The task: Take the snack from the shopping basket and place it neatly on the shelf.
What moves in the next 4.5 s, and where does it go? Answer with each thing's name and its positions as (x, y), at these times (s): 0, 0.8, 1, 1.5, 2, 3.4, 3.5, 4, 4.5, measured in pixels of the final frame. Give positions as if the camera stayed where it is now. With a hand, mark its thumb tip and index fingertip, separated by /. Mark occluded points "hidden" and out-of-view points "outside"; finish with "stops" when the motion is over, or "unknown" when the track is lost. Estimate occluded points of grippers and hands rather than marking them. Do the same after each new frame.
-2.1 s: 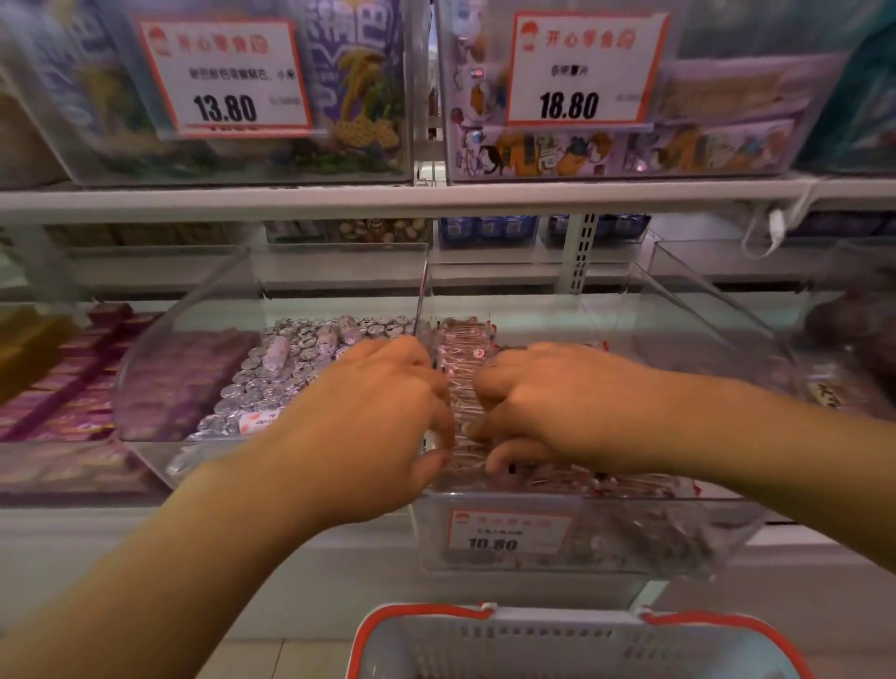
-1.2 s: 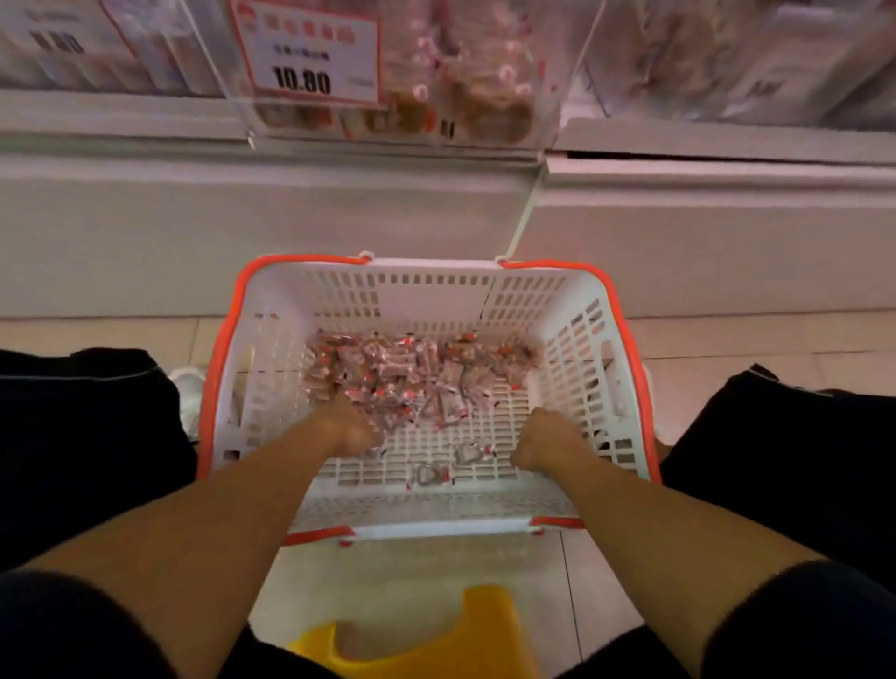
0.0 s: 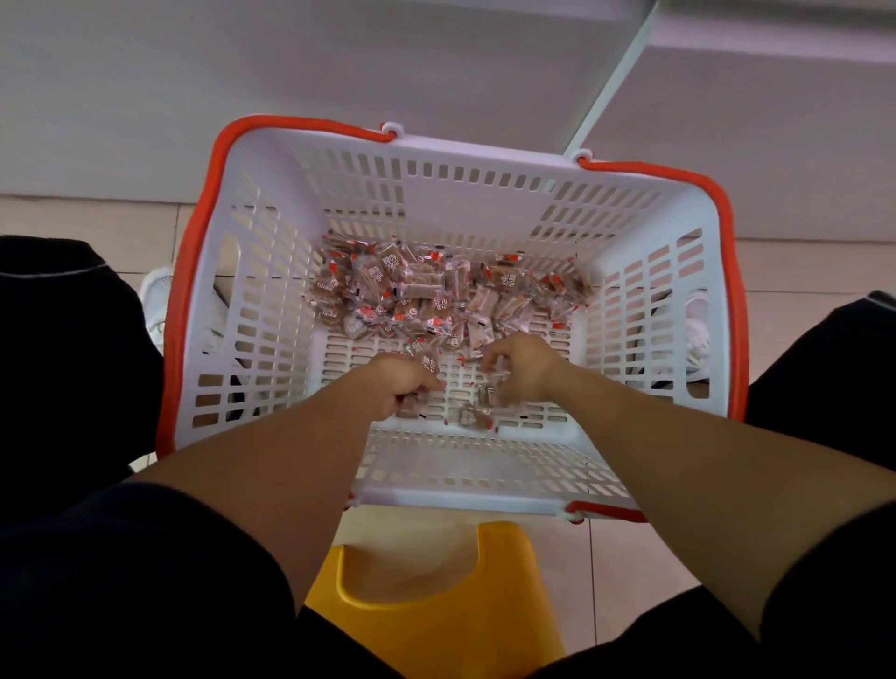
bunch of clear-wrapped brown snacks: (451, 396) (462, 390) (472, 357) (484, 194) hidden hidden hidden hidden hidden
left hand: (441, 394)/(436, 382) (444, 367)/(445, 370) (454, 368)/(457, 366) (474, 151)/(531, 185) unknown
right hand: (505, 403)/(494, 382) (504, 406)/(497, 385) (503, 367)/(488, 347) (543, 223)/(498, 148) unknown

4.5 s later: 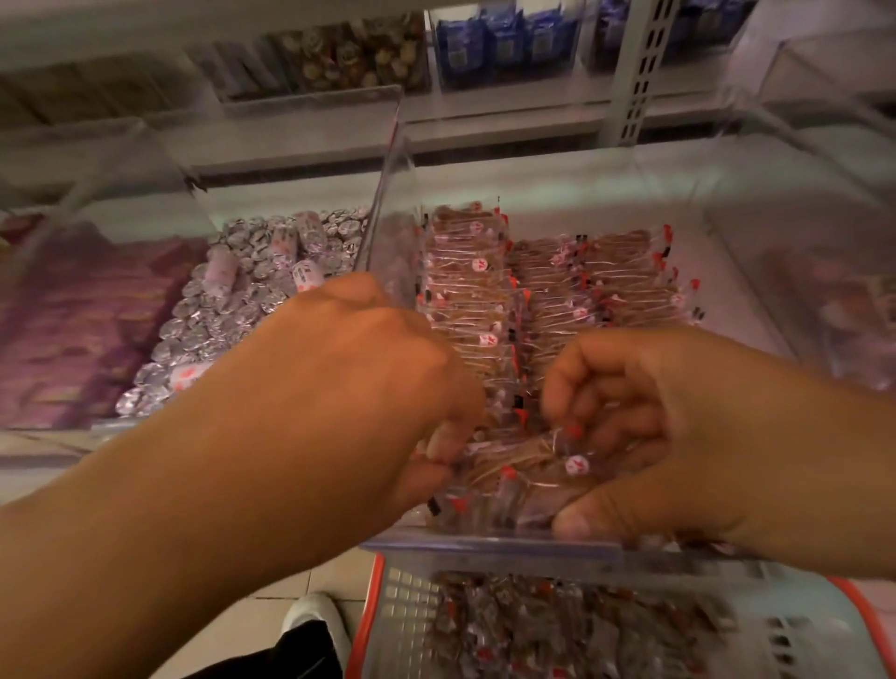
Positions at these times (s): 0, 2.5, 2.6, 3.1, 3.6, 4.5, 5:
bunch of clear-wrapped brown snacks: (521, 476) (489, 488) (491, 482) (483, 491) (475, 499) (462, 470) (462, 470)
right hand: (605, 658)/(524, 456) (497, 548)/(477, 448) (469, 565)/(468, 437) (513, 550)/(481, 473) (523, 504)/(523, 490) outside (627, 676)/(714, 626)

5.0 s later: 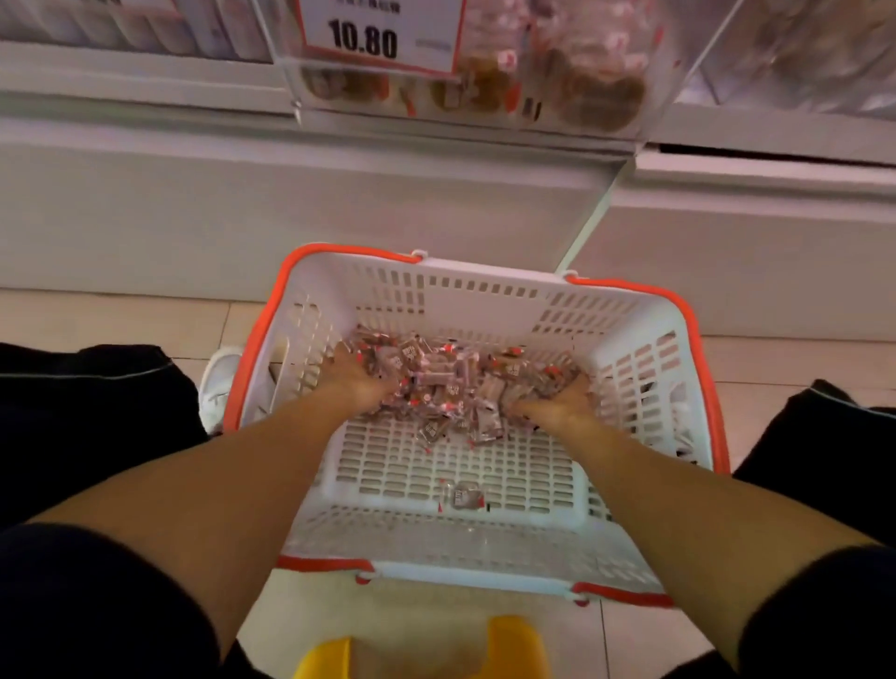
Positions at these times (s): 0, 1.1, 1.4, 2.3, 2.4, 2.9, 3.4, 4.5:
bunch of clear-wrapped brown snacks: hidden (448, 395) (456, 400) outside outside outside outside outside
left hand: (399, 378)/(351, 351) (403, 374)/(388, 351) (424, 413)/(421, 391) outside outside outside outside/(684, 18) outside
right hand: (505, 400)/(581, 375) (487, 409)/(487, 383) (500, 414)/(488, 397) outside outside outside outside outside

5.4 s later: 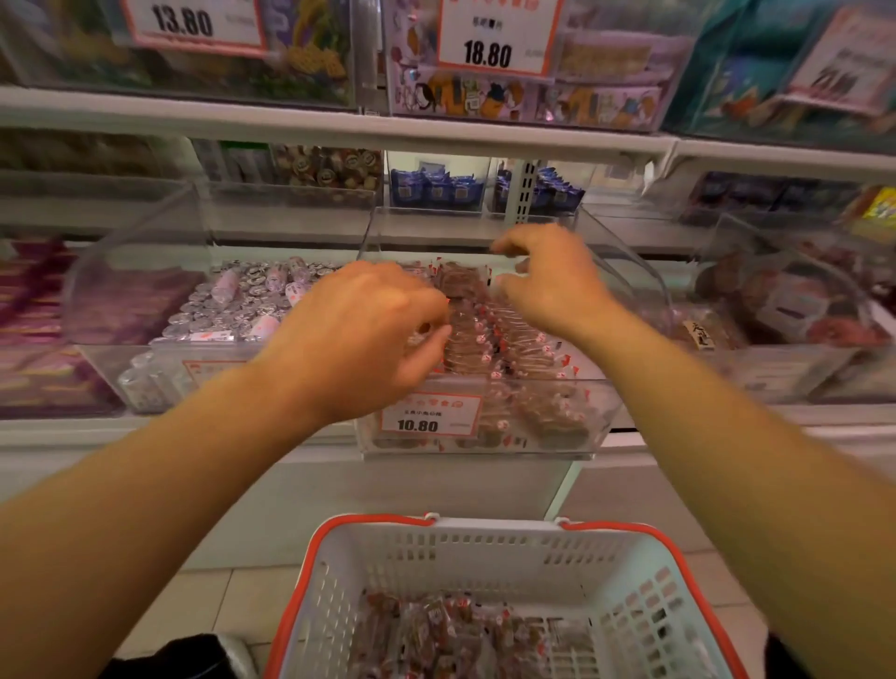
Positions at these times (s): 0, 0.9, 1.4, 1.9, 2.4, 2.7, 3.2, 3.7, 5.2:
bunch of clear-wrapped brown snacks: hidden outside outside outside (539, 511) (591, 429) (574, 386) (586, 411) (593, 471)
left hand: (454, 324)/(437, 331) outside outside outside (534, 473)/(524, 518) (555, 392)/(579, 454) (545, 354)/(590, 405) (527, 363)/(593, 403) (638, 501)/(621, 484)
right hand: (496, 273)/(489, 246) outside outside outside (586, 549)/(562, 499) (616, 469)/(601, 416) (607, 410)/(559, 366) (638, 446)/(600, 391) (577, 487)/(552, 415)

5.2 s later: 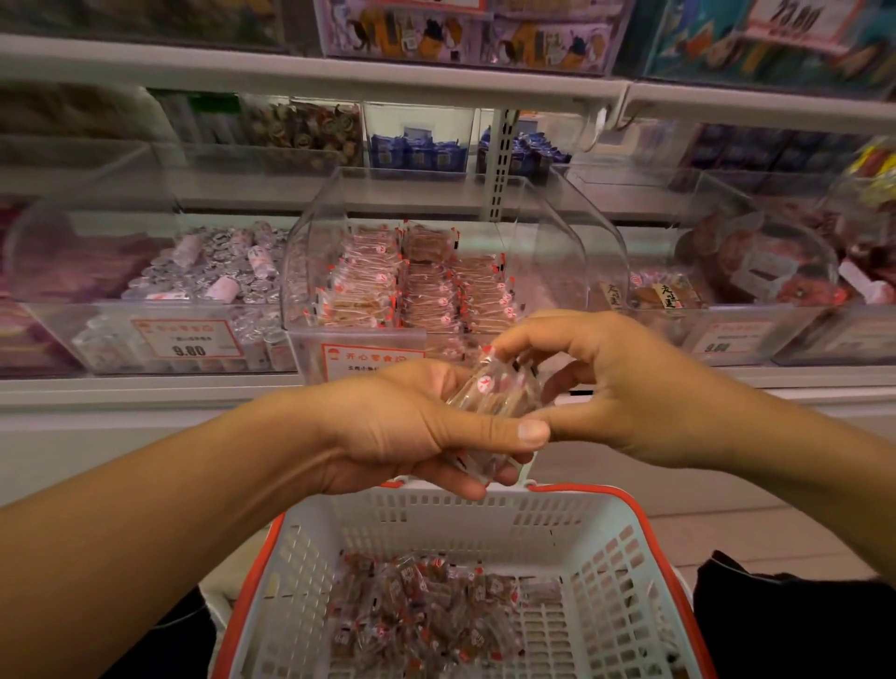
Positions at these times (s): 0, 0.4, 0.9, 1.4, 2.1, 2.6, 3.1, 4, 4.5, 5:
bunch of clear-wrapped brown snacks: (493, 409) (458, 281) (417, 250) (418, 258) stops
left hand: (546, 441)/(544, 431) (428, 174)/(450, 260) (390, 286)/(363, 293) (389, 278)/(357, 303) (389, 280)/(359, 302) (383, 271)/(364, 288) (370, 676)/(351, 623) (409, 672)/(391, 625) (423, 663)/(394, 628) (395, 647)/(389, 640)
right hand: (503, 435)/(482, 366) (480, 339)/(478, 289) (417, 270)/(433, 235) (423, 271)/(443, 215) (443, 271)/(403, 214) (415, 199)/(425, 197) outside outside outside outside

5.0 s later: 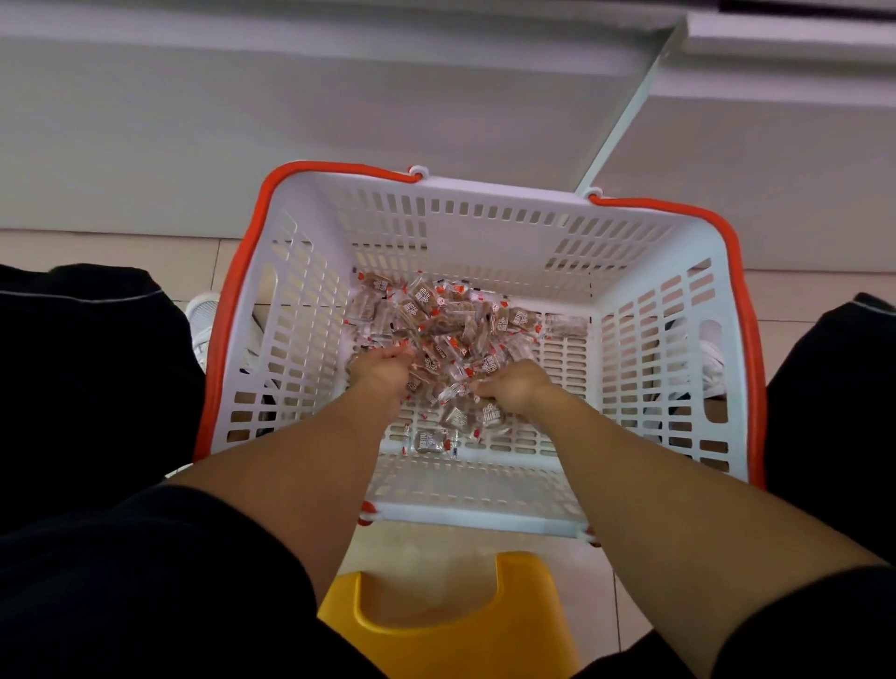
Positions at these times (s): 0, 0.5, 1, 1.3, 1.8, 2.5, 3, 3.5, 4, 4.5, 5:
bunch of clear-wrapped brown snacks: (448, 392) (472, 388) (462, 397) (458, 394) (462, 392) (461, 357) outside hidden outside outside outside
left hand: (411, 355)/(406, 350) (440, 376)/(433, 371) (446, 375)/(458, 385) (453, 375)/(453, 384) (459, 382)/(463, 387) (442, 340)/(459, 351) outside unknown
right hand: (470, 385)/(494, 395) (495, 377)/(496, 374) (464, 387)/(469, 393) (465, 380)/(478, 377) (476, 366)/(482, 378) (473, 329)/(469, 338) (505, 78)/outside unknown

